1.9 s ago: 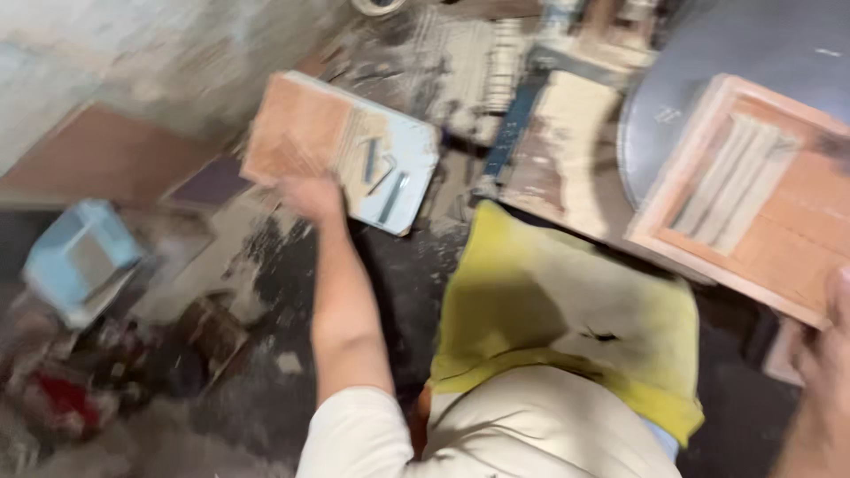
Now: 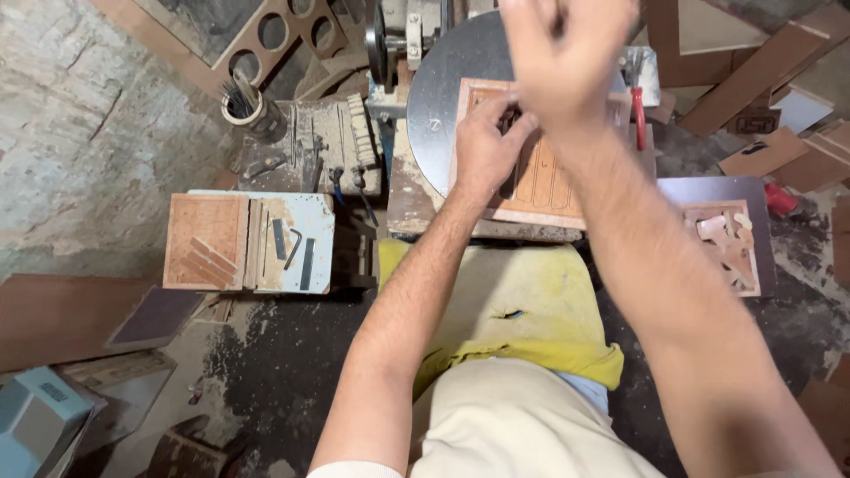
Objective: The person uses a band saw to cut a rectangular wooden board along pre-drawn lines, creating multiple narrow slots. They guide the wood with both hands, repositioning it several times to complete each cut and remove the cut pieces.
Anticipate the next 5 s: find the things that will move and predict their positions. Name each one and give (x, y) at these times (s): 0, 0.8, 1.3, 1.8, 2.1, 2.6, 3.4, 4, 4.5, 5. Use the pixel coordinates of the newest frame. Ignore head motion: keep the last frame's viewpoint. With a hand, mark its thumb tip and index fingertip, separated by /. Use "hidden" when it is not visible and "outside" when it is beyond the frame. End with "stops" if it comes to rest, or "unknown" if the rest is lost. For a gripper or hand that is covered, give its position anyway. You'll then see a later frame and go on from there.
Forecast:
slotted wooden board with drawn lines: (534, 157) (543, 156) (537, 151) (540, 151) (556, 131) (537, 113) (535, 105) (526, 122) (520, 128) (526, 129)
left hand: (533, 118)/(524, 96) (531, 113)/(525, 106) (504, 129)/(495, 104) (465, 188)/(445, 170) (434, 160)/(455, 151) (459, 112)/(508, 106) (460, 104)/(510, 103) (432, 139)/(443, 131) (453, 144)/(434, 121) (532, 108)/(518, 63)
right hand: (524, 22)/outside (522, 55)/(566, 7) (721, 8)/outside (606, 179)/(609, 170) (633, 160)/(623, 163) (611, 144)/(611, 143) (608, 136)/(610, 134) (599, 142)/(596, 140) (590, 123)/(617, 97) outside/(574, 3)

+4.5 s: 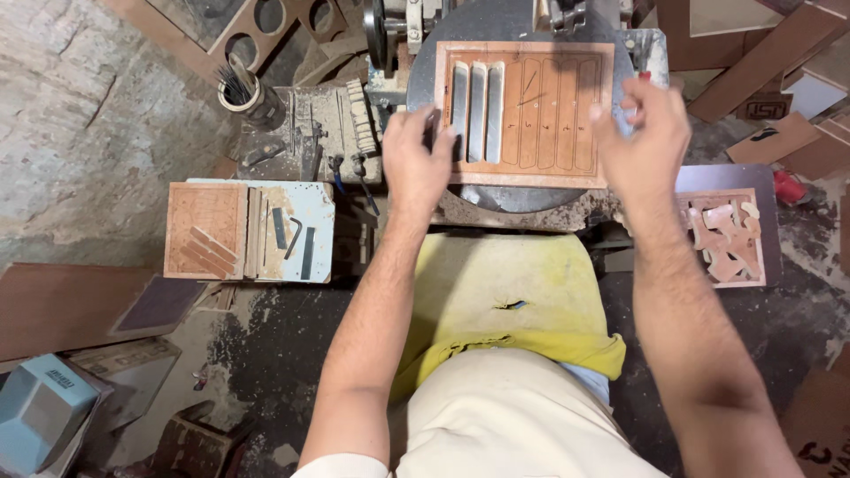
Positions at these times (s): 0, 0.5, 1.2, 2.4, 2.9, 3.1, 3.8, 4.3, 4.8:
left hand: (455, 131)/(435, 108) (536, 94)/(522, 46) (551, 86)/(546, 53) (505, 156)/(505, 92) (496, 156)/(498, 95) (499, 155)/(500, 96) (494, 146)/(522, 86) (498, 146)/(520, 84) (505, 142)/(513, 81)
right hand: (596, 109)/(625, 82) outside (583, 108)/(566, 90) outside/(666, 8) (586, 160)/(590, 125) (633, 105)/(636, 91) (505, 195)/(575, 136) (514, 196)/(581, 128) (523, 195)/(583, 114)

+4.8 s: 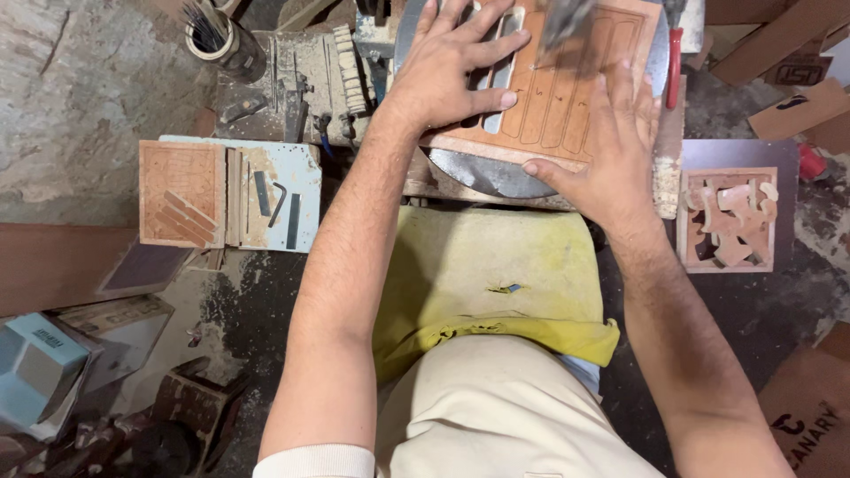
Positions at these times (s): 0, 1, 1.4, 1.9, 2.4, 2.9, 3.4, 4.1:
slotted wooden board with drawn lines: (538, 73) (541, 70) (543, 66) (544, 69) (544, 63) (543, 62) (543, 60) (547, 52)
left hand: (510, 108)/(524, 35) (521, 104)/(524, 34) (519, 100)/(524, 30) (522, 101)/(524, 32) (524, 96)/(524, 29) (521, 95)/(524, 26) (522, 89)/(525, 20) (525, 82)/(530, 12)
right hand: (526, 169)/(601, 78) (538, 165)/(603, 65) (543, 162)/(605, 62) (544, 162)/(606, 57) (544, 157)/(609, 50) (543, 156)/(606, 52) (545, 150)/(611, 47) (546, 142)/(615, 40)

